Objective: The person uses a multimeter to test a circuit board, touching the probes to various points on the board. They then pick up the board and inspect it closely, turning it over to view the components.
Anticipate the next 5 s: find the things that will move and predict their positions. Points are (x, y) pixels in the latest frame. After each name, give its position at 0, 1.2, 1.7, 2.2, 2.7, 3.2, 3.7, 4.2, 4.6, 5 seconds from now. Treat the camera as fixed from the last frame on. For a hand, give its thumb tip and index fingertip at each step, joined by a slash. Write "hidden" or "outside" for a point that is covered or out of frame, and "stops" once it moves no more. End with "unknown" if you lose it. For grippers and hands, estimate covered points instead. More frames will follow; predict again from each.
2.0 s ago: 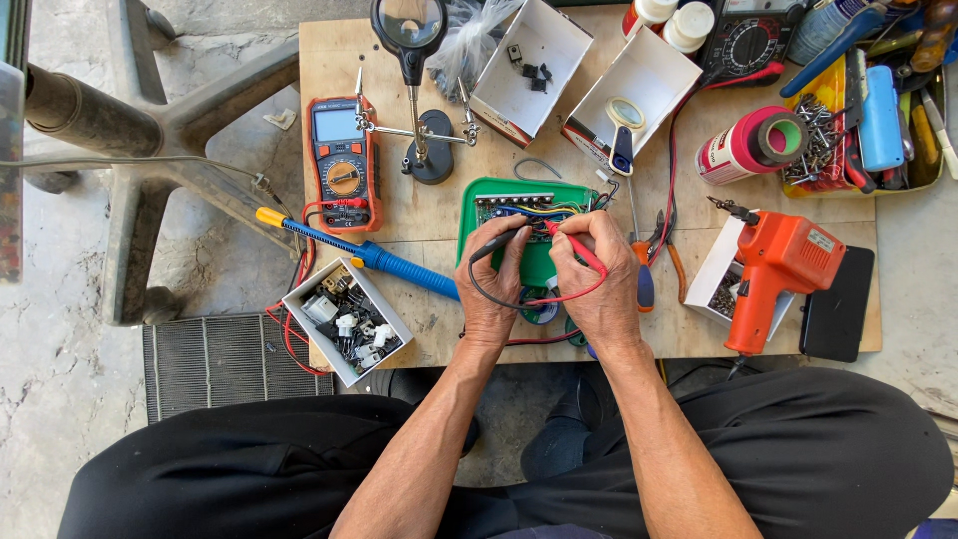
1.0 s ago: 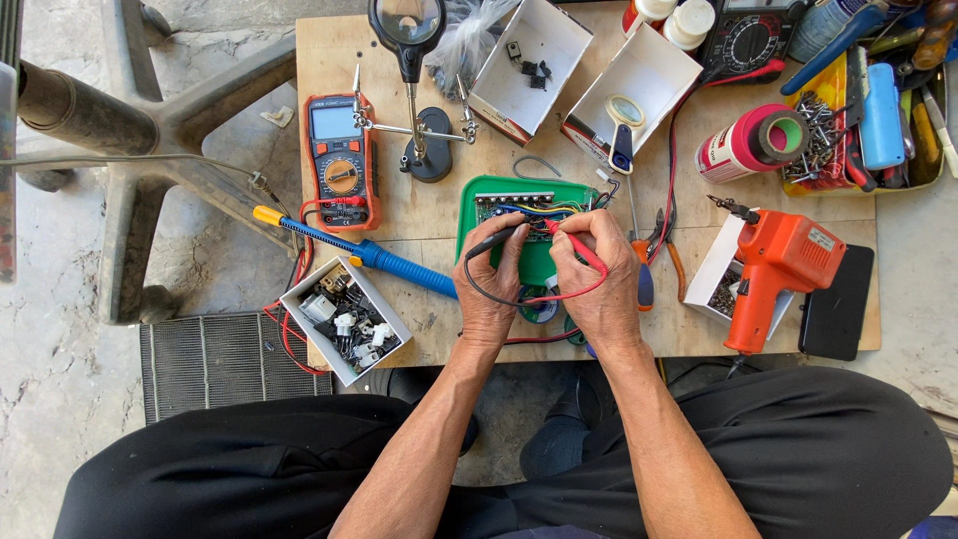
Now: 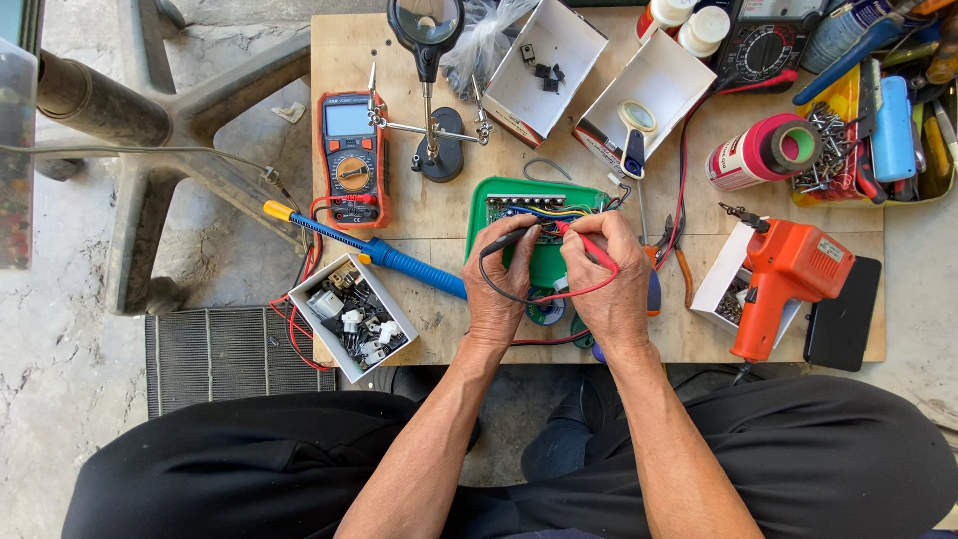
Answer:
black multimeter probe: (506, 240) (511, 240) (475, 243) (469, 240) (481, 237) stops
left hand: (537, 227)/(534, 219) (538, 231)/(537, 223) (507, 229)/(504, 219) (502, 226)/(498, 217) (509, 222)/(507, 213) stops

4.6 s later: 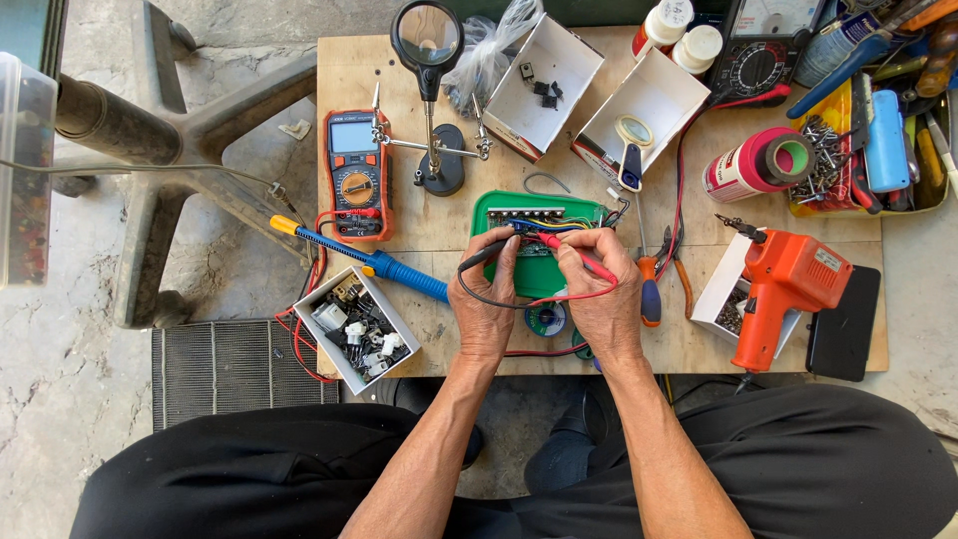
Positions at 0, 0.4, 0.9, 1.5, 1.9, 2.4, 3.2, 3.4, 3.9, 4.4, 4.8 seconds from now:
red multimeter probe: (575, 255) (575, 254) (573, 255) (600, 293) (682, 300) hidden hidden hidden hidden (665, 250) (665, 250)
black multimeter probe: (485, 252) (485, 250) (488, 248) hidden hidden hidden hidden hidden hidden (648, 236) (648, 236)
circuit board with colored wires: (525, 232) (525, 232) (525, 232) (525, 232) (525, 232) (526, 234) (539, 236) (551, 255) (578, 294) (570, 300) (560, 291)
left hand: (514, 237)/(512, 229) (513, 235)/(511, 227) (518, 235)/(515, 227) (564, 304)/(566, 277) (536, 271)/(523, 240) (490, 253)/(493, 227) (513, 264)/(483, 226) (549, 273)/(539, 241) (573, 301)/(555, 265) (564, 310)/(552, 279) (553, 307)/(535, 267)
right hand: (565, 247)/(565, 245) (566, 247)/(566, 245) (565, 247)/(562, 247) (569, 323)/(564, 283) (651, 307)/(652, 289) (580, 235)/(564, 214) (569, 216)/(576, 223) (585, 243)/(583, 238) (583, 286)/(577, 267) (579, 308)/(577, 301) (566, 307)/(565, 299)

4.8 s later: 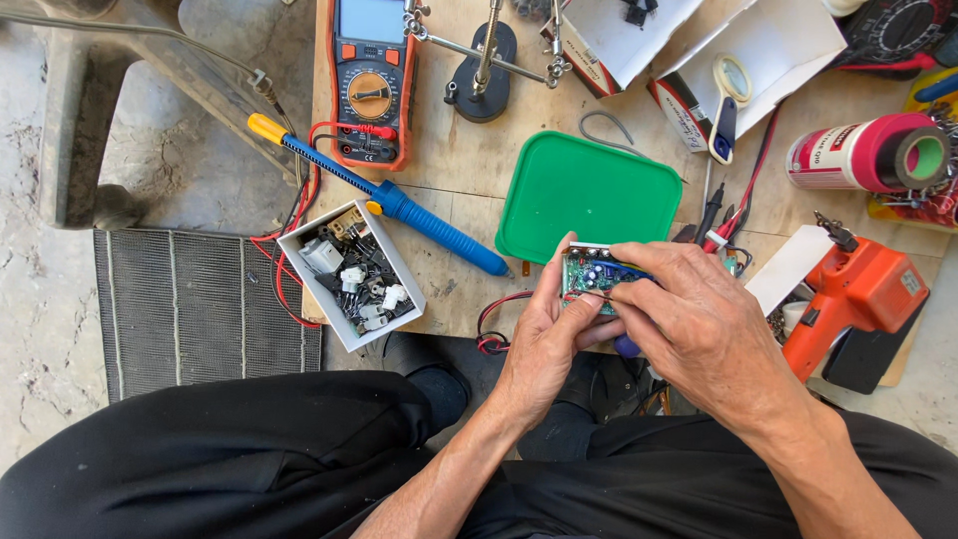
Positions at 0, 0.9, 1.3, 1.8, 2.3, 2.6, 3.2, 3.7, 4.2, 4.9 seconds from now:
right hand: (617, 302)/(619, 293) (619, 305)/(611, 287) (614, 306)/(608, 290) (618, 305)/(604, 290) stops

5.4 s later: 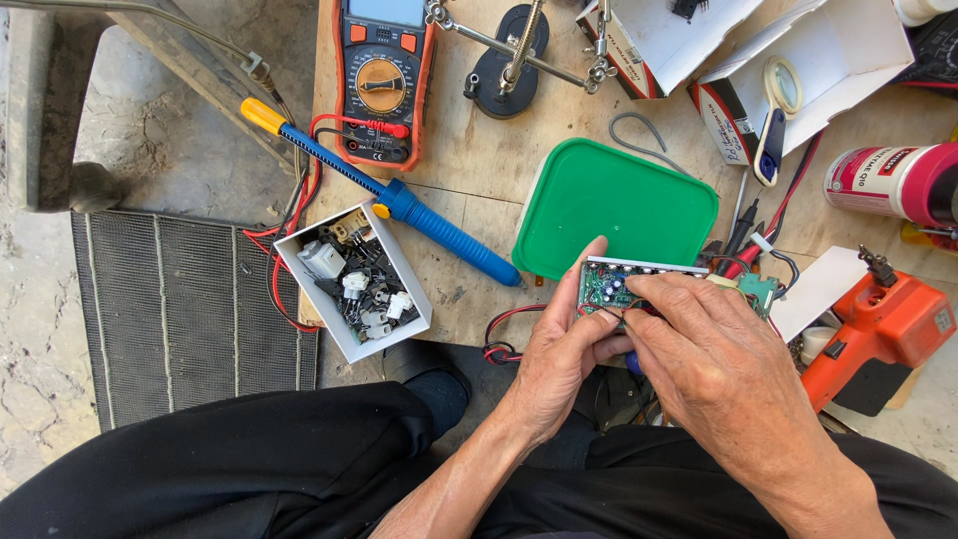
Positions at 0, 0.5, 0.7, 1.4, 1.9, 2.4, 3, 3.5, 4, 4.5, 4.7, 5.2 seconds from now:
circuit board with colored wires: (639, 293) (642, 293) (638, 298) (639, 337) (632, 341) (629, 338) (621, 341) (618, 340) (620, 333) stops
left hand: (616, 313)/(605, 240) (622, 319)/(609, 239) (613, 307)/(600, 241) (615, 349)/(606, 263) (622, 350)/(595, 267) (615, 347)/(591, 265) (629, 353)/(589, 274) (628, 355)/(594, 286) (628, 355)/(607, 308) (632, 357)/(599, 289) (631, 358)/(600, 290) (626, 356)/(594, 273)
right hand: (644, 337)/(629, 311) (649, 342)/(631, 321) (647, 353)/(636, 322) (732, 354)/(713, 333) (715, 356)/(702, 349) (715, 349)/(702, 342) (701, 350)/(690, 340) (696, 348)/(689, 342) (676, 354)/(685, 328) (662, 345)/(668, 306) (668, 330)/(663, 307) (670, 336)/(661, 311)

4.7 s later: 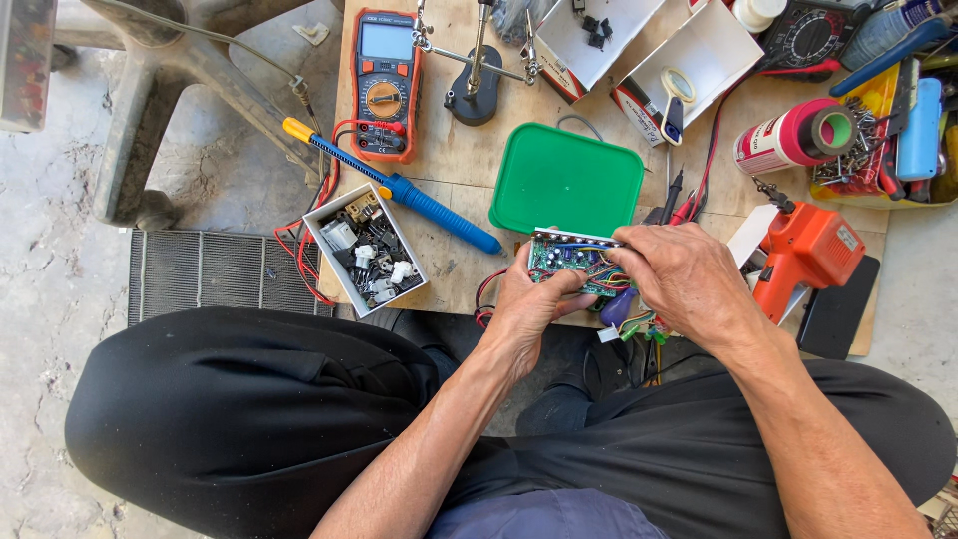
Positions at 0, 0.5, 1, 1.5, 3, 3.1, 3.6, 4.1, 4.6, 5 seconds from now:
left hand: (588, 278)/(562, 240) (582, 271)/(553, 221) (581, 272)/(549, 218) (586, 276)/(555, 219) (582, 259)/(563, 217) (579, 262)/(566, 220) (555, 256)/(567, 222) (562, 250)/(569, 225) (563, 251)/(573, 244) (563, 248)/(569, 247)

